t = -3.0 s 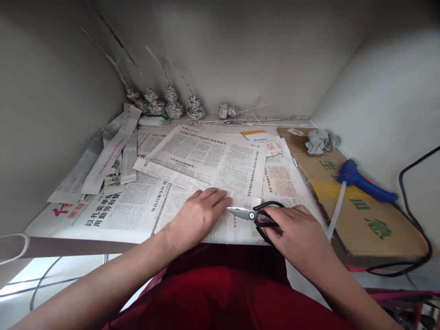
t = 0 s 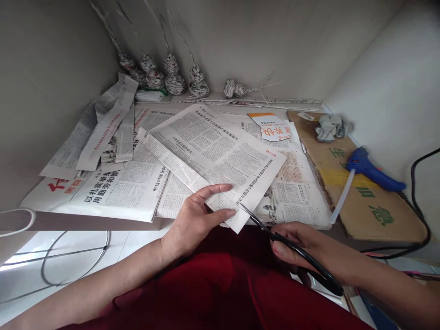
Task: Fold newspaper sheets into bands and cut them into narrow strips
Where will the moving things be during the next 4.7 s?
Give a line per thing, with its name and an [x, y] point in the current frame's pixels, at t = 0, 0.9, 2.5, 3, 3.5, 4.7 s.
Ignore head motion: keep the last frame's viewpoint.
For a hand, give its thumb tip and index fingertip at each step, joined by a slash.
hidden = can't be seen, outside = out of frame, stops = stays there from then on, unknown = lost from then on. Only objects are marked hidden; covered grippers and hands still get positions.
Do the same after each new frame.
black-handled scissors: [276, 237] [277, 235] [269, 231] [267, 229] [264, 225] hidden
newspaper sheet: [214, 159] [216, 160] [229, 164] [229, 164] [233, 164] [243, 168]
right hand: [267, 250]/[286, 257] [266, 252]/[291, 253] [258, 240]/[272, 257] [257, 244]/[262, 255] [252, 227]/[262, 247] unknown

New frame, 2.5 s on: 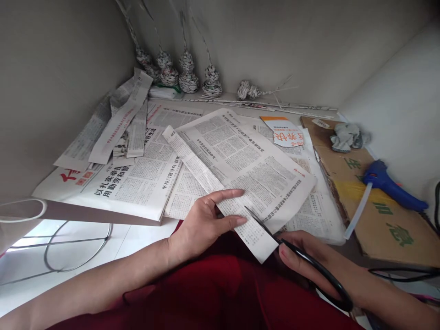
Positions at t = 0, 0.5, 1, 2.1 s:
newspaper sheet: [242, 169] [242, 169] [247, 169] [257, 173]
left hand: [249, 217]/[242, 193] [250, 218]/[243, 193] [253, 226]/[249, 195] [250, 214]/[244, 188]
right hand: [271, 252]/[282, 270] [269, 255]/[272, 267] [265, 237]/[272, 258] unknown

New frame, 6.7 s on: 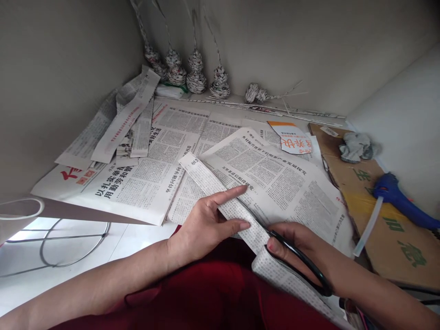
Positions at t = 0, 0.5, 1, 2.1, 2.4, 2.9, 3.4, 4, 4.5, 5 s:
black-handled scissors: [272, 234] [275, 232] hidden [264, 229] [259, 221] [254, 218] [250, 216] [244, 211] [239, 206] [234, 205]
newspaper sheet: [275, 188] [275, 189] [273, 184] [274, 185] [270, 183] [268, 182] [265, 179] [266, 178] [264, 179] [260, 178]
left hand: [254, 225]/[248, 189] [243, 209]/[235, 177] [242, 211]/[234, 176] [228, 198]/[222, 170] [227, 199]/[222, 169] [225, 201]/[222, 170] [219, 195]/[217, 167] [211, 190]/[209, 164] [210, 192]/[209, 162] [205, 192]/[201, 157]

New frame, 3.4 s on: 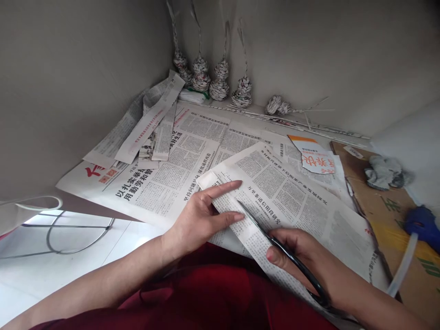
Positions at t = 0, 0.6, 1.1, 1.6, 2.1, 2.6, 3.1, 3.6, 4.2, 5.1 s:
black-handled scissors: [273, 240] [267, 233] [261, 227] [256, 225] [247, 217] [240, 210] [241, 211] [227, 196] [313, 226] [320, 187]
newspaper sheet: [292, 202] [295, 202] [293, 202] [289, 201] [283, 196] [280, 195] [280, 195] [287, 206] [287, 206] [280, 221]
newspaper strip with black text: hidden hidden hidden hidden hidden hidden hidden [239, 235] [247, 241] [265, 259]
left hand: [244, 214]/[239, 182] [236, 208]/[233, 178] [236, 211]/[233, 176] [231, 210]/[226, 171] [225, 207]/[221, 171] [213, 197]/[211, 188] [211, 200]/[211, 188] [207, 193]/[207, 182] [203, 184]/[199, 174] [233, 203]/[243, 194]
right hand: [257, 254]/[278, 266] [252, 245]/[262, 255] [246, 239]/[253, 247] [240, 239]/[250, 245] [231, 231]/[251, 240] [222, 222]/[246, 232] [223, 224]/[245, 230] [211, 209]/[235, 211] [294, 233]/[311, 244] [310, 197]/[327, 201]

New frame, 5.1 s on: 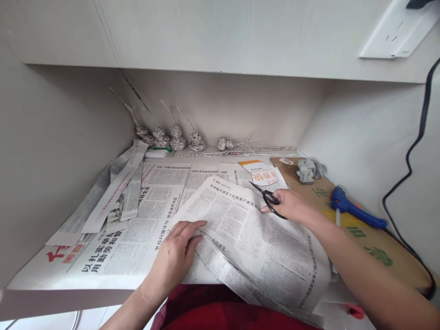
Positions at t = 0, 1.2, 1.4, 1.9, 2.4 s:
black-handled scissors: [267, 196] [230, 238] [241, 252] [264, 250] [264, 250]
newspaper sheet: [251, 237] [227, 202] stops
newspaper strip with black text: [234, 278] [221, 261] [210, 253] [211, 236] [212, 209]
left hand: [199, 235]/[206, 223] [187, 224]/[181, 209] [177, 211]/[171, 199] [154, 168]/[164, 169] [239, 225]/[232, 222]
right hand: [263, 207]/[275, 206] [225, 272]/[235, 253] [238, 290]/[247, 269] [255, 290]/[260, 274] [255, 260]/[252, 265]

